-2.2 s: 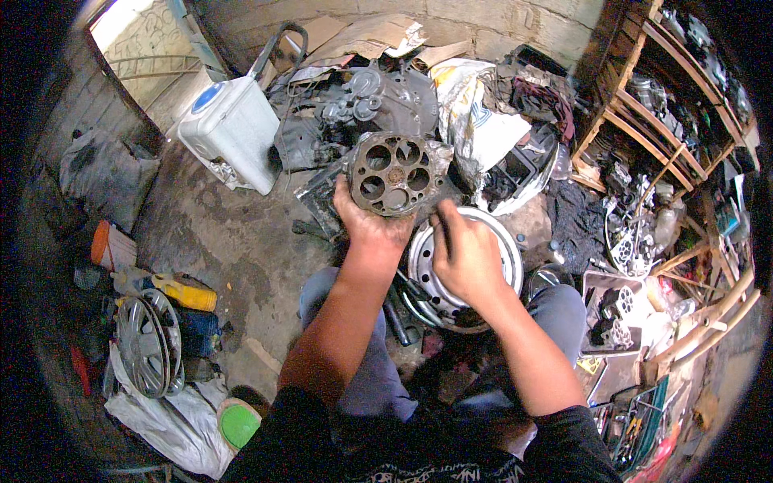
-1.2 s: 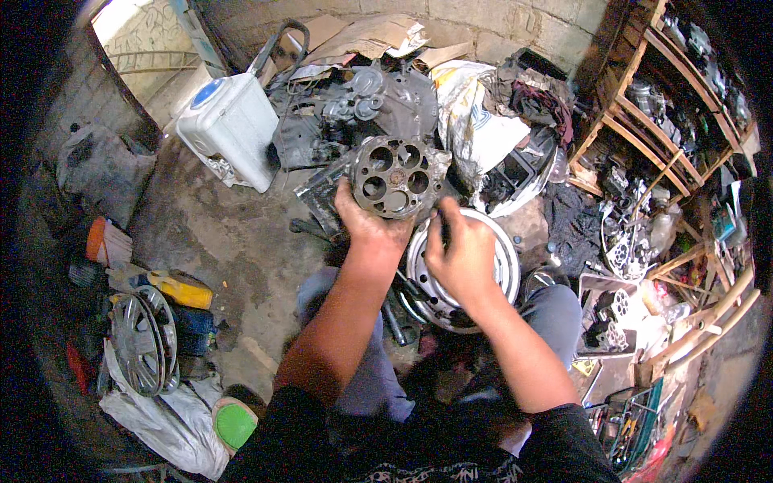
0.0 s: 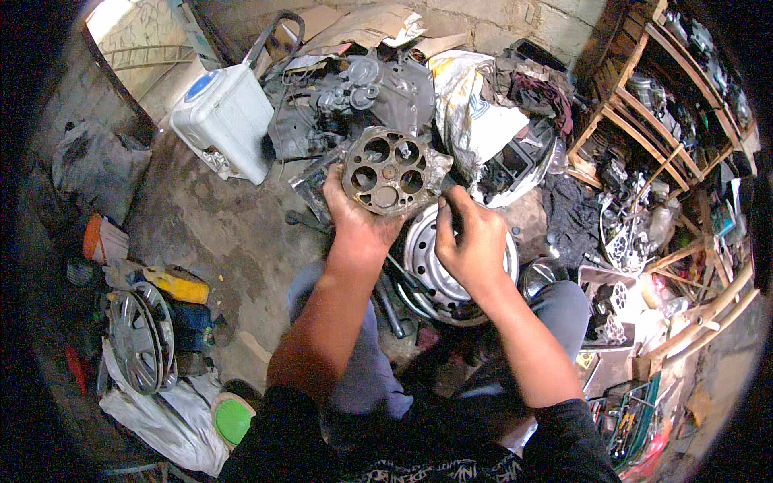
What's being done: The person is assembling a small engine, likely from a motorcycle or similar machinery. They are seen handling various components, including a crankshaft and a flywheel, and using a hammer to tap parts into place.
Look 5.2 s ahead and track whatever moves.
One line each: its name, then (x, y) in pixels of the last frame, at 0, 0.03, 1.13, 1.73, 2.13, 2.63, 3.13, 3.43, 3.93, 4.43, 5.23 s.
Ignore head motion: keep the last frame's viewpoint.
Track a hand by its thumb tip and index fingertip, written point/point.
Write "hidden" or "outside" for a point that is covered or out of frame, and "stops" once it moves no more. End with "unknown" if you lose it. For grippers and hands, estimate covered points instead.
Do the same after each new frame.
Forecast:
round metal cylinder block with five bores: (389, 171) (389, 172) (404, 172) (401, 177) (395, 174) (404, 174) (396, 172) (390, 165) (387, 167) (388, 167) (407, 170)
left hand: (338, 161)/(383, 135) (338, 163)/(383, 138) (357, 147)/(398, 136) (356, 149)/(392, 137) (350, 147)/(388, 134) (366, 151)/(404, 137) (358, 149)/(393, 134) (352, 152)/(389, 130) (350, 151)/(383, 132) (338, 161)/(379, 135) (352, 163)/(379, 145)
right hand: (444, 210)/(450, 197) (444, 211)/(450, 198) (436, 225)/(447, 220) (437, 227)/(445, 229) (462, 186)/(474, 184) (463, 195)/(471, 193) (439, 221)/(449, 208) (443, 204)/(455, 193) (442, 198)/(455, 195) (457, 194)/(467, 196) (447, 191)/(451, 187)

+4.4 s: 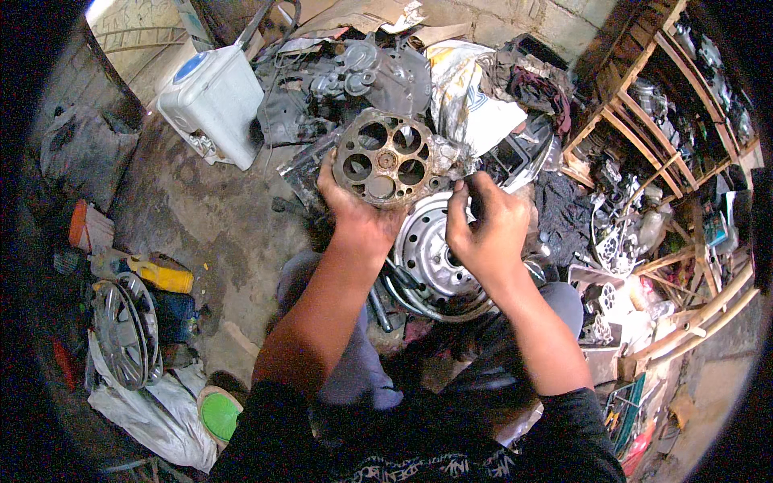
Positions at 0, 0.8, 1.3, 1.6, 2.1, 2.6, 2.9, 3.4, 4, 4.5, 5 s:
round metal cylinder block with five bores: (386, 158) (406, 163) (399, 164) (396, 160) (373, 151) (374, 154) (379, 156) (383, 161) (378, 166) (381, 161) (389, 160)
right hand: (459, 191)/(470, 194) (448, 187)/(452, 182) (445, 187)/(445, 183) (448, 178)/(440, 191) (484, 160)/(488, 153) (439, 186)/(451, 171) (428, 195)/(443, 183) (441, 195)/(453, 179) (447, 192)/(453, 188) (452, 192)/(455, 179) (443, 194)/(454, 184)

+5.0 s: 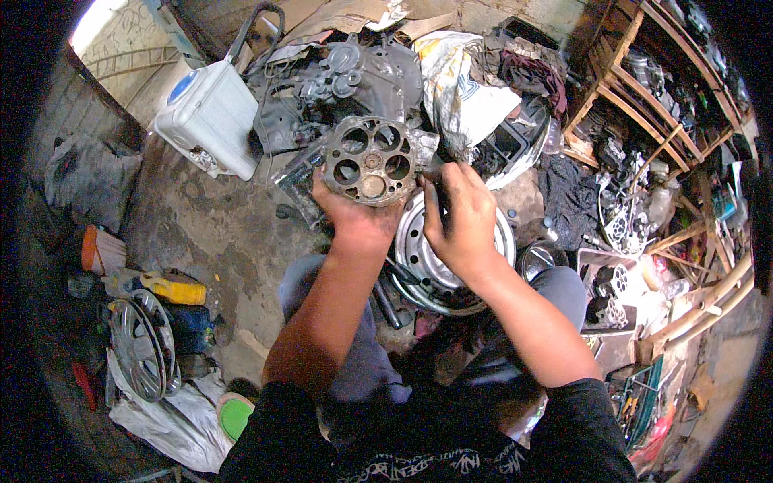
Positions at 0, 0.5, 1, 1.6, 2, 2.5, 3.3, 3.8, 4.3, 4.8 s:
round metal cylinder block with five bores: (371, 161) (373, 166) (372, 163) (360, 163) (362, 161) (362, 162) (355, 166) (356, 167) (358, 165) (349, 162)
small thin metal tool: (432, 179) (439, 184) (426, 184) (441, 177) (436, 177) (435, 183) (448, 184) (445, 182) (429, 185) (439, 180)
right hand: (427, 189)/(436, 178) (426, 192)/(425, 184) (423, 192)/(428, 175) (447, 181)/(445, 172) (432, 186)/(440, 169) (421, 189)/(421, 177) (430, 188)/(438, 183) (432, 187)/(440, 181) (427, 202)/(431, 174) (417, 183)/(424, 182)

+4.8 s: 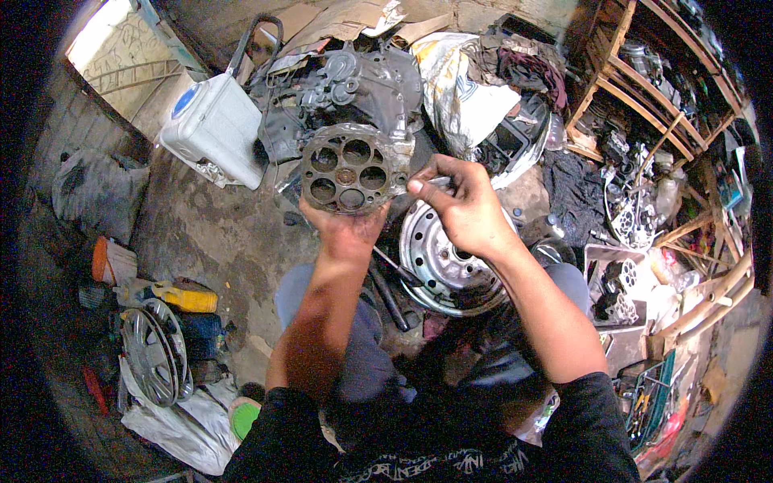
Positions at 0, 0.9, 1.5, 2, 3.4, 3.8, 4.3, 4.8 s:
round metal cylinder block with five bores: (348, 169) (352, 171) (397, 217) (423, 225) (472, 194) (472, 186) (451, 189) (441, 193)
small thin metal tool: (435, 182) (418, 191) (492, 259) (502, 283) hidden hidden hidden hidden
clear brownish plastic bottle: (667, 196) (667, 196) (667, 196) (667, 196) (667, 196) (659, 209) (639, 228) (619, 168)
left hand: (308, 168)/(344, 140) (308, 175)/(341, 145) (350, 199)/(386, 185) (383, 196)/(417, 187) (434, 158)/(470, 160) (431, 154)/(471, 148) (417, 169)/(448, 156) (406, 170)/(445, 157)
right hand: (413, 186)/(421, 185) (411, 196)/(420, 188) (494, 267)/(496, 259) (504, 282)/(506, 275) (620, 196)/(620, 203) (735, 201)/(715, 175) (559, 239)/(555, 186) (542, 203)/(540, 183)

